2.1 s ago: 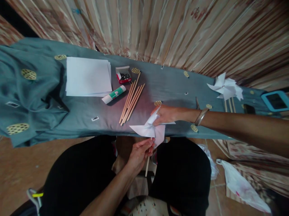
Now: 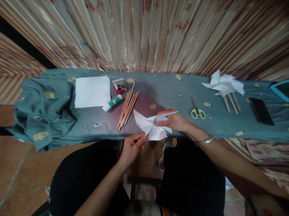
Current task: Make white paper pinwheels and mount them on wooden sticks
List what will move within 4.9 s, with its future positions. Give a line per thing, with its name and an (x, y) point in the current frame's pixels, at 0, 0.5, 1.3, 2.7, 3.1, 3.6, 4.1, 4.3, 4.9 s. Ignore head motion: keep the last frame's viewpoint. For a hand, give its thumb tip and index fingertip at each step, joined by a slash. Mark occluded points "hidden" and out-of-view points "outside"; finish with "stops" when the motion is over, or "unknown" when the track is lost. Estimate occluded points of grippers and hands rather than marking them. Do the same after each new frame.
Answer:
white paper pinwheel: (154, 125) (163, 114) (158, 108) (152, 103) (151, 100) (150, 101) (151, 102) stops
wooden stick: (144, 137) (143, 116) (127, 116) stops
small metal thumbtack: hidden hidden (157, 110) (153, 105) (165, 106) (160, 108) (155, 111) (155, 109) (154, 107)
left hand: (149, 137)/(149, 138) (145, 119)/(146, 116) (163, 110)/(159, 107) (156, 103)/(153, 100) (152, 100)/(148, 97) (151, 100)/(147, 97) (153, 102)/(149, 99) stops
right hand: (154, 126)/(155, 124) (165, 115)/(162, 112) (158, 110)/(156, 108) (155, 106)/(155, 105) (164, 106)/(165, 105) (166, 112)/(164, 105) (156, 111)/(156, 111) (156, 109)/(156, 109) (155, 107)/(156, 109)

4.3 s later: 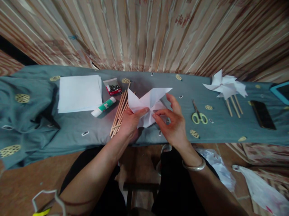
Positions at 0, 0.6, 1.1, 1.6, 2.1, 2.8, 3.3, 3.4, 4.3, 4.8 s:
white paper pinwheel: (149, 108) (150, 109) (150, 109) (151, 109) (151, 110) (147, 106) (149, 109) (151, 110) (138, 104) (145, 107)
small metal thumbtack: (153, 114) (152, 111) (152, 112) (152, 112) (153, 112) (168, 120) stops
left hand: (152, 109)/(148, 105) (153, 110)/(148, 106) (154, 111)/(149, 105) (154, 111)/(149, 105) (156, 113)/(150, 106) (149, 107)/(142, 101) (152, 111)/(146, 104) (154, 112)/(148, 105) (140, 106)/(134, 103) (145, 110)/(139, 103)
right hand: (154, 116)/(155, 116) (153, 113)/(155, 115) (153, 113)/(155, 115) (154, 113)/(156, 116) (155, 113)/(157, 116) (171, 108)/(169, 107) (160, 121)/(163, 104) (157, 121)/(161, 103) (178, 119)/(173, 117) (169, 120)/(166, 120)

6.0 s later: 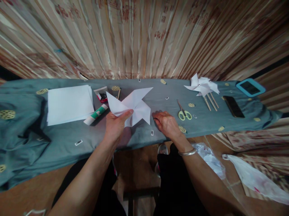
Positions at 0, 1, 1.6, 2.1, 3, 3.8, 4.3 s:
white paper pinwheel: (133, 109) (145, 108) (146, 109) stops
small metal thumbtack: (153, 117) (148, 114) stops
left hand: (134, 110)/(130, 107) (149, 111)/(145, 108) (151, 112)/(147, 109) (150, 112)/(147, 110) (149, 114)/(145, 112) stops
right hand: (156, 119)/(152, 118) (151, 115)/(149, 115) (151, 115)/(150, 115) (150, 115)/(149, 116) stops

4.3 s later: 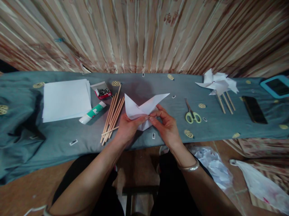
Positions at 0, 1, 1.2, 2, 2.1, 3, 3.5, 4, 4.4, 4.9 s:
white paper pinwheel: (146, 112) (149, 117) (149, 116) (148, 118) stops
right hand: (149, 118)/(151, 117) (150, 122)/(155, 107) (150, 120)/(155, 107) (149, 119)/(153, 107) (149, 119)/(153, 107) (149, 120)/(152, 108) (149, 121)/(152, 108) (149, 119)/(152, 109) (149, 120)/(152, 110) (149, 121)/(152, 113)

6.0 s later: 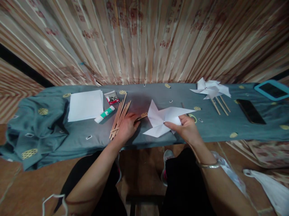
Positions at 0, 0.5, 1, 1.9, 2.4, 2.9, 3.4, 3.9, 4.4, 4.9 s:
white paper pinwheel: (163, 122) (150, 141) (154, 138) (156, 137) (156, 136) (155, 137) (152, 128) (152, 125) (147, 131) (146, 131)
wooden stick: (126, 125) (146, 124) (151, 126) (154, 128) (154, 128) (154, 129) (145, 142) (136, 155) (136, 164) (134, 163)
small metal thumbtack: (164, 123) hidden hidden hidden hidden hidden hidden (153, 126) (148, 131) (147, 131)
left hand: (138, 121)/(141, 118) (150, 124)/(149, 124) (147, 131)/(148, 131) (149, 133)/(146, 134) (147, 133)/(145, 134) (148, 133)/(146, 135) (151, 136)/(149, 133) (151, 137)/(148, 136) (149, 143)/(145, 141) (146, 144)/(142, 141)
right hand: (164, 123)/(166, 119) (157, 140)/(154, 132) (164, 133)/(162, 124) (164, 132)/(164, 124) (164, 132)/(163, 124) (163, 133)/(163, 124) (159, 127)/(159, 123) (153, 127)/(153, 123) (148, 131)/(147, 127) (146, 133)/(146, 128)

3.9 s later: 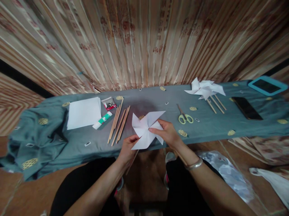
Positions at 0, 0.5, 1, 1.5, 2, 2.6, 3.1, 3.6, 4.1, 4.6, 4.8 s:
white paper pinwheel: (148, 128) (143, 134) (142, 134) (143, 132) (144, 132) (144, 131) (144, 137) (146, 140) stops
wooden stick: (134, 159) (134, 169) (132, 168) hidden hidden (136, 166) (142, 171) (145, 174) (148, 173) stops
small metal thumbtack: (149, 129) (144, 134) (143, 134) (143, 132) (144, 133) (145, 131) (145, 137) stops
left hand: (147, 140)/(144, 139) (145, 146)/(142, 144) (143, 147)/(139, 144) (143, 143)/(140, 141) (144, 144)/(140, 141) (142, 146)/(142, 142) (147, 153)/(145, 148) (148, 156)/(146, 150) (150, 156)/(148, 153) unknown
right hand: (149, 130)/(149, 126) (144, 134)/(144, 131) (142, 136)/(142, 131) (144, 134)/(145, 129) (144, 134)/(145, 129) (145, 132)/(146, 128) (144, 138)/(145, 133) (148, 139)/(148, 137) (147, 140)/(146, 138) (148, 139)/(148, 139) (147, 139)/(150, 139)

